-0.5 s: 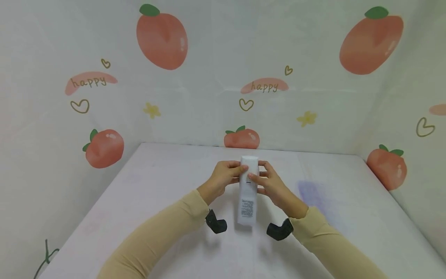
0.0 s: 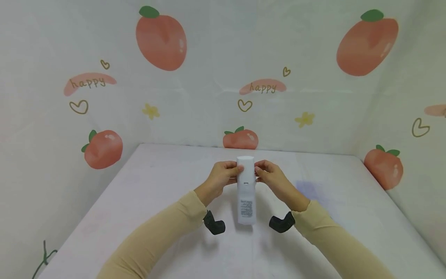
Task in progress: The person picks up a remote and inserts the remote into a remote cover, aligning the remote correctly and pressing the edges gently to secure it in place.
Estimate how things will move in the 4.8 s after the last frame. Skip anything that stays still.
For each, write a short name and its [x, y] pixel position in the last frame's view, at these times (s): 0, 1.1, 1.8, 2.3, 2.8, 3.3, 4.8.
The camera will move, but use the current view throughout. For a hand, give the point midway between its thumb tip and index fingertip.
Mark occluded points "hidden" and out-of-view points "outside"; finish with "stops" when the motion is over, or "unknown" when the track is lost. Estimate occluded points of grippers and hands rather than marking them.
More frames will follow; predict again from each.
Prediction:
white remote in a clear cover: [246, 190] [247, 194] [248, 202] [246, 195] [248, 187] [248, 193] [248, 195]
left hand: [242, 167] [243, 172] [246, 178] [243, 172] [243, 165] [240, 161] [240, 161]
right hand: [252, 168] [254, 171] [256, 170] [256, 162] [256, 164] [248, 178] [248, 178]

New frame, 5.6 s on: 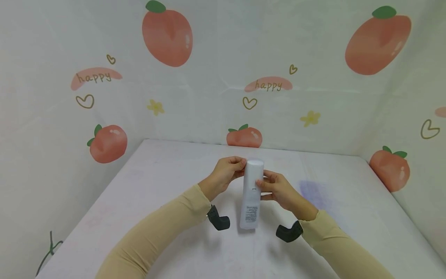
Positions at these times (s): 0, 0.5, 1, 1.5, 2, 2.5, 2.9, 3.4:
white remote in a clear cover: [252, 194] [253, 192] [253, 187] [254, 184] [253, 181] [259, 178] [254, 178] [248, 189]
left hand: [246, 162] [245, 161] [243, 158] [249, 177] [248, 174] [247, 175] [246, 172] [241, 185]
right hand: [253, 178] [254, 176] [256, 171] [258, 168] [256, 178] [259, 173] [258, 175] [252, 187]

